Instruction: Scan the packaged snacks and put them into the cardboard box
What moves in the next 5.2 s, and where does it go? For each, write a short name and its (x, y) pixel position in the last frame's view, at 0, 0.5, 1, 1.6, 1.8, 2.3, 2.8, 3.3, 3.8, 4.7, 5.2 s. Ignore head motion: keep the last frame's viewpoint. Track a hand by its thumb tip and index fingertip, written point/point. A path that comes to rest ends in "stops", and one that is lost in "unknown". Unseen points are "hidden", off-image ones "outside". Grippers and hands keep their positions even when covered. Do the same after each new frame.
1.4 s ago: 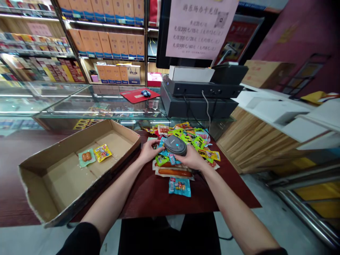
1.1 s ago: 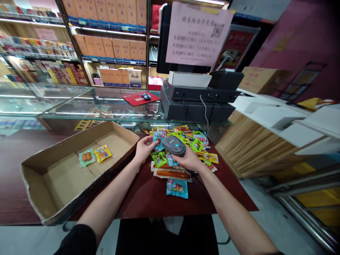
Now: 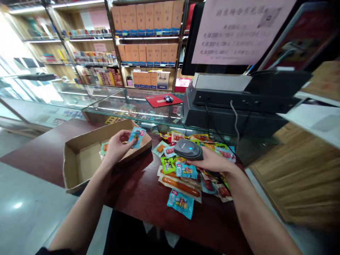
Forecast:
gray barcode scanner: (189, 149) (194, 149) (190, 147) (186, 150) (186, 149) (186, 149) (187, 149) (190, 146) (193, 144) (188, 148) (184, 152)
blue snack packet: (137, 137) (126, 150) (126, 150) (126, 150) (126, 150) (126, 150) (126, 150) (126, 150) hidden hidden hidden
blue snack packet: (170, 151) (173, 150) (168, 142) (162, 142) (162, 143) (163, 141) (160, 139) (113, 141) (126, 150) stops
green snack packet: hidden hidden hidden hidden hidden hidden hidden (161, 150) (164, 147) (165, 142) (164, 142)
left hand: (137, 139)/(133, 135) (174, 157)/(176, 148) (169, 146)/(167, 144) (165, 143)/(164, 139) (164, 143)/(161, 139) (164, 143)/(160, 143) (161, 140)/(155, 141) (109, 136)/(107, 132) (166, 155)/(167, 146) (165, 145)/(161, 145) (162, 143)/(159, 143)
right hand: (187, 163)/(180, 151) (194, 161)/(190, 156) (188, 159)/(184, 153) (184, 162)/(181, 153) (185, 161)/(181, 152) (183, 160)/(179, 148) (183, 160)/(179, 152) (186, 157)/(182, 149) (190, 155)/(186, 147) (186, 160)/(182, 152) (185, 164)/(181, 159)

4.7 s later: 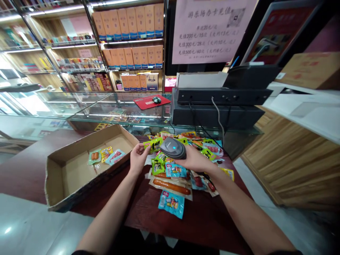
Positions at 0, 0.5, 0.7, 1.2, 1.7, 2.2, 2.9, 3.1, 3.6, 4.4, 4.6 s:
gray barcode scanner: (174, 148) (171, 152) (171, 152) (171, 152) (173, 150) (193, 136) (199, 133) (188, 139) (174, 151) stops
green snack packet: (153, 145) (152, 144) (153, 144) (137, 142) (101, 168) stops
green snack packet: hidden hidden hidden hidden hidden hidden (171, 144) (160, 148) (159, 144) stops
left hand: (151, 148)/(148, 148) (148, 146)/(146, 146) (148, 146)/(146, 146) (130, 145)/(128, 146) (99, 146)/(99, 145) (165, 138)/(163, 138) (175, 148)/(172, 146) (163, 150)/(160, 145) (156, 144)/(156, 143) stops
right hand: (172, 161)/(169, 153) (172, 164)/(169, 160) (172, 164)/(168, 160) (171, 163)/(167, 157) (171, 162)/(167, 152) (190, 147)/(185, 140) (196, 146)/(192, 141) (185, 151)/(181, 143) (175, 163)/(170, 155) (176, 163)/(171, 156) (174, 163)/(168, 153)

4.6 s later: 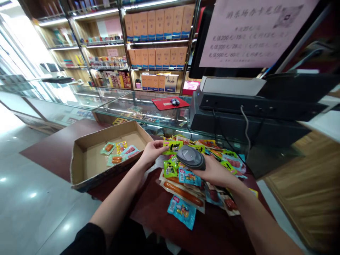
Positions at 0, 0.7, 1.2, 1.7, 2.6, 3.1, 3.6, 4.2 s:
gray barcode scanner: (191, 157) (204, 150) (219, 147) (222, 146) (187, 159) (186, 160) (183, 163) (197, 159)
green snack packet: (173, 147) (100, 168) stops
green snack packet: hidden hidden hidden (198, 158) (166, 145) (166, 146) (122, 140) (116, 157)
left hand: (171, 147)/(170, 145) (141, 138)/(138, 135) (191, 151)/(190, 146) (209, 170)/(211, 160) (165, 145)/(162, 142) (164, 146)/(162, 143) (114, 136)/(113, 134) (159, 152)/(157, 149)
right hand: (190, 169)/(184, 158) (200, 162)/(196, 153) (213, 159)/(208, 151) (217, 159)/(213, 154) (189, 173)/(185, 167) (188, 174)/(184, 167) (183, 175)/(179, 165) (195, 173)/(191, 161)

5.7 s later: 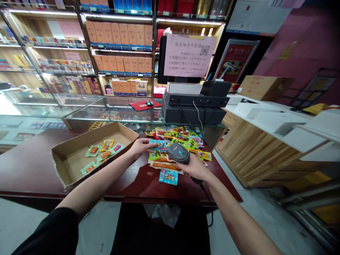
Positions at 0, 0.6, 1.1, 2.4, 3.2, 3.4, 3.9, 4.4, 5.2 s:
gray barcode scanner: (178, 153) (174, 153) (157, 150) (186, 150) (176, 145) (177, 145) (173, 143) (165, 134) (194, 141)
blue snack packet: (157, 145) (151, 145) (113, 148) stops
yellow snack packet: hidden hidden hidden (167, 146) (163, 133) (163, 133) (147, 131) (134, 135) (113, 141)
left hand: (157, 144)/(155, 144) (149, 144)/(146, 145) (103, 135)/(102, 136) (168, 149)/(165, 145) (163, 134)/(158, 131) (162, 134)/(157, 131) (146, 131)/(142, 129) (125, 128)/(122, 127) (171, 144)/(168, 139)
right hand: (177, 164)/(172, 158) (170, 162)/(167, 153) (154, 160)/(151, 154) (183, 159)/(182, 158) (174, 153)/(172, 151) (174, 153)/(173, 151) (169, 152)/(169, 150) (160, 142)/(164, 145) (188, 148)/(189, 148)

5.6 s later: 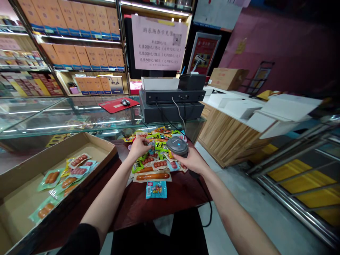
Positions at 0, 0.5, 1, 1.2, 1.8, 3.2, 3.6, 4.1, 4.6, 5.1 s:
gray barcode scanner: (177, 147) (171, 149) (167, 152) (168, 153) (145, 154) (167, 160) (163, 164) (160, 168) (159, 166) (114, 164)
blue snack packet: (150, 145) (147, 142) (151, 145) (150, 145) (96, 150) (79, 173) stops
green snack packet: hidden hidden hidden hidden (132, 166) (134, 162) (139, 158) (142, 153) (138, 149) (61, 182)
left hand: (151, 146)/(150, 144) (151, 143)/(150, 136) (153, 149)/(149, 145) (152, 151)/(149, 145) (95, 155)/(90, 151) (134, 163)/(130, 161) (137, 158)/(131, 157) (140, 155)/(135, 154) (133, 153)/(128, 151) (28, 162)/(26, 161)
right hand: (173, 156)/(172, 152) (169, 158)/(169, 158) (166, 163)/(165, 158) (165, 163)/(164, 158) (143, 166)/(141, 160) (163, 172)/(163, 166) (161, 176)/(159, 168) (158, 181)/(155, 172) (156, 179)/(153, 169) (113, 180)/(112, 173)

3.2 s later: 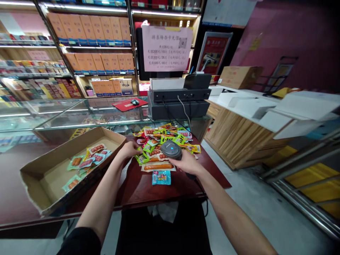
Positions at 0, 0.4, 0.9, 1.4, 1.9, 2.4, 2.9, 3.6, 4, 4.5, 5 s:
gray barcode scanner: (171, 149) (168, 152) (165, 156) (164, 154) (128, 149) (143, 146) (185, 147) (184, 153) (166, 156) stops
green snack packet: (142, 153) (147, 149) (150, 146) (146, 142) (86, 164) stops
yellow snack packet: hidden hidden hidden hidden hidden hidden hidden (156, 145) (146, 147) stops
left hand: (143, 153)/(140, 152) (145, 147)/(140, 147) (148, 145)/(144, 145) (142, 142)/(138, 142) (69, 142)/(66, 142) (109, 142)/(106, 142) (163, 151)/(159, 147) (157, 147)/(155, 149) (150, 152)/(147, 145) (149, 151)/(142, 148) (149, 152)/(144, 148)
right hand: (168, 159)/(168, 155) (166, 163)/(164, 156) (163, 166)/(161, 159) (162, 164)/(159, 157) (127, 161)/(125, 156) (142, 157)/(141, 153) (182, 156)/(180, 152) (181, 162)/(181, 159) (166, 165)/(164, 161) (162, 166)/(160, 160) (164, 166)/(161, 159)

